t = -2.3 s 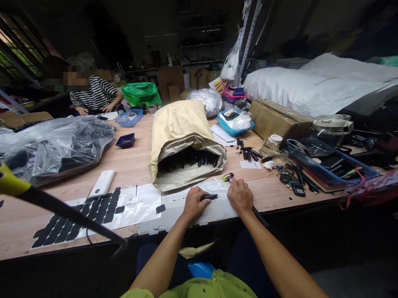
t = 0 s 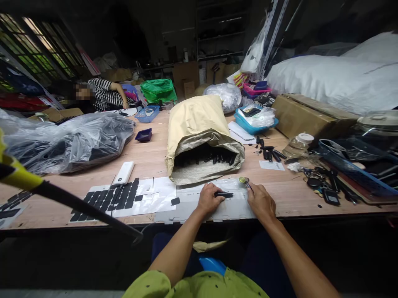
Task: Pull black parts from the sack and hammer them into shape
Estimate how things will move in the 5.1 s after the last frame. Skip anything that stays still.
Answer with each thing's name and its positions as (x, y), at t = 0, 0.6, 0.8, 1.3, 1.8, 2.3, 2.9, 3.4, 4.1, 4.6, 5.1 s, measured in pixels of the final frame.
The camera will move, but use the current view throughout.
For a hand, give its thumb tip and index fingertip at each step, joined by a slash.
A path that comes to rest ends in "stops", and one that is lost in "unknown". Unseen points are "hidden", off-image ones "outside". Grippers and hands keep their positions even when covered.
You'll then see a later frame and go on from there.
small hammer with yellow-faced head: (245, 182) (242, 184) (246, 183) (237, 190) (231, 187) (244, 183) (250, 179) (250, 180) (247, 180) (248, 179) (236, 180)
slim black part: (224, 195) (225, 195) (226, 195) (224, 193) (224, 193) (224, 193) (239, 239) hidden hidden hidden hidden
left hand: (222, 198)/(224, 194) (225, 198)/(225, 193) (224, 197)/(223, 193) (222, 196)/(222, 193) (222, 196)/(221, 194) (223, 196)/(221, 194) (231, 234)/(231, 229) (216, 239)/(219, 232) (198, 159)/(197, 159) (218, 191)/(220, 188) (219, 191)/(221, 188)
right hand: (249, 189)/(246, 183) (247, 192)/(244, 186) (250, 190)/(246, 185) (241, 198)/(235, 191) (234, 196)/(229, 189) (249, 191)/(244, 184) (253, 186)/(252, 181) (254, 187)/(252, 181) (252, 187)/(250, 182) (252, 187)/(250, 181) (242, 188)/(236, 182)

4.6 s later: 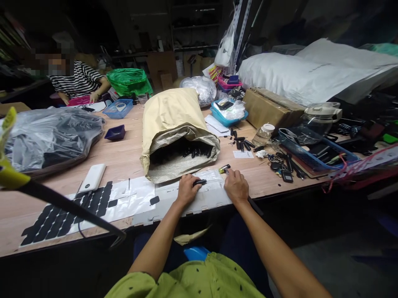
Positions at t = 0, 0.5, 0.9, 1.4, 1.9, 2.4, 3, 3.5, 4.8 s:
small hammer with yellow-faced head: (225, 170) (215, 172) (206, 176) (205, 177) (228, 166) stops
right hand: (228, 176)/(227, 171) (220, 178)/(214, 173) (211, 182)/(205, 178) (209, 183)/(204, 178) (230, 171)/(227, 167) stops

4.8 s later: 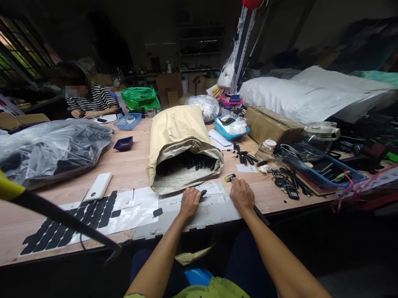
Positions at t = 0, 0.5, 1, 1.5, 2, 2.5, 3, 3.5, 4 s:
left hand: (199, 191)/(201, 199) (199, 191)/(201, 199) (199, 191)/(200, 199) (199, 192)/(200, 199) (200, 191)/(201, 199) (199, 191)/(201, 199) (200, 192)/(202, 199) (201, 194)/(203, 200) (189, 246)/(191, 255)

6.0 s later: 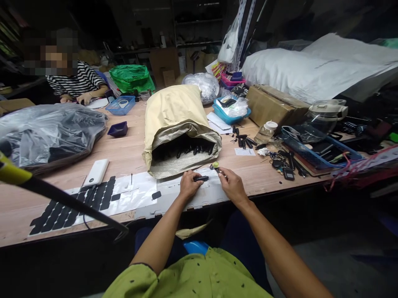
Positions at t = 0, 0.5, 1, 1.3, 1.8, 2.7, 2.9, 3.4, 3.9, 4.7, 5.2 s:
small hammer with yellow-faced head: (216, 167) (211, 174) (214, 169) (229, 164) (228, 163) (227, 164) (227, 164) (227, 163) (213, 176) (220, 167) (227, 163)
slim black part: (201, 179) (202, 179) (203, 179) (203, 179) (213, 223) hidden hidden hidden hidden hidden hidden
slim black part: hidden hidden hidden hidden hidden hidden (178, 156) (204, 182) (204, 182) (205, 182) (208, 188)
left hand: (201, 181)/(202, 178) (202, 181)/(203, 178) (203, 181)/(204, 179) (202, 181)/(204, 179) (210, 225)/(214, 221) (180, 153)/(177, 154) (178, 159)/(177, 158) (202, 184)/(203, 181) (203, 185)/(203, 181) (204, 184)/(203, 182) (205, 193)/(206, 190)
right hand: (221, 173)/(215, 168) (215, 181)/(209, 174) (218, 176)/(213, 169) (233, 170)/(230, 165) (231, 170)/(230, 164) (230, 171)/(229, 165) (230, 171)/(229, 165) (231, 169)/(228, 164) (216, 183)/(211, 176) (225, 173)/(220, 167) (231, 168)/(229, 164)

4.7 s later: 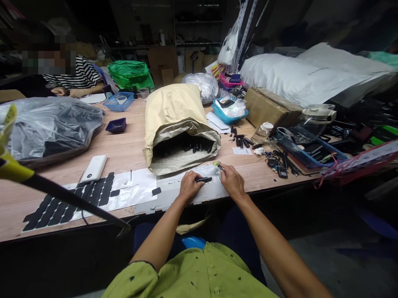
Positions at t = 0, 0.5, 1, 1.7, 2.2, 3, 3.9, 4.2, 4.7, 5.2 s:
small hammer with yellow-faced head: (218, 166) (225, 162) (225, 161) (225, 162) (225, 162) (216, 170) (216, 169) (226, 162) stops
slim black part: hidden hidden hidden hidden (200, 177) (201, 180) (202, 180) (202, 180) (211, 221) hidden
left hand: (202, 182)/(202, 180) (203, 190)/(204, 188) unknown
right hand: (223, 172)/(218, 166) (228, 167)/(226, 163) (228, 167)/(226, 163) (227, 168)/(226, 164) (227, 168)/(226, 163) (221, 175)/(215, 169) (221, 175)/(216, 169) (229, 168)/(227, 163) stops

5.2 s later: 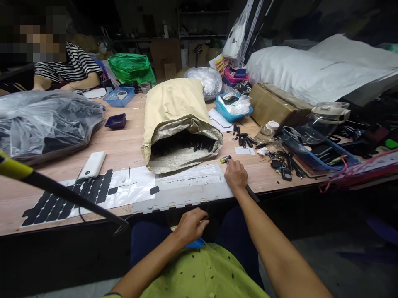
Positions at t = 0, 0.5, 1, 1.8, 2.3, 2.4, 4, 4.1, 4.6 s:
small hammer with yellow-faced head: (226, 160) (225, 161) (225, 160) (222, 163) (211, 174) (208, 173) (230, 161) stops
slim black part: hidden hidden (199, 171) (204, 178) (205, 178) (204, 178) hidden hidden hidden
left hand: (203, 218)/(206, 214) (195, 149)/(193, 149) (197, 173)/(199, 170) (200, 181)/(203, 178) stops
right hand: (229, 165)/(228, 161) (228, 166)/(226, 162) (227, 165)/(227, 161) (225, 169)/(221, 163) (214, 180)/(208, 175) (213, 181)/(207, 175) (231, 167)/(231, 163) stops

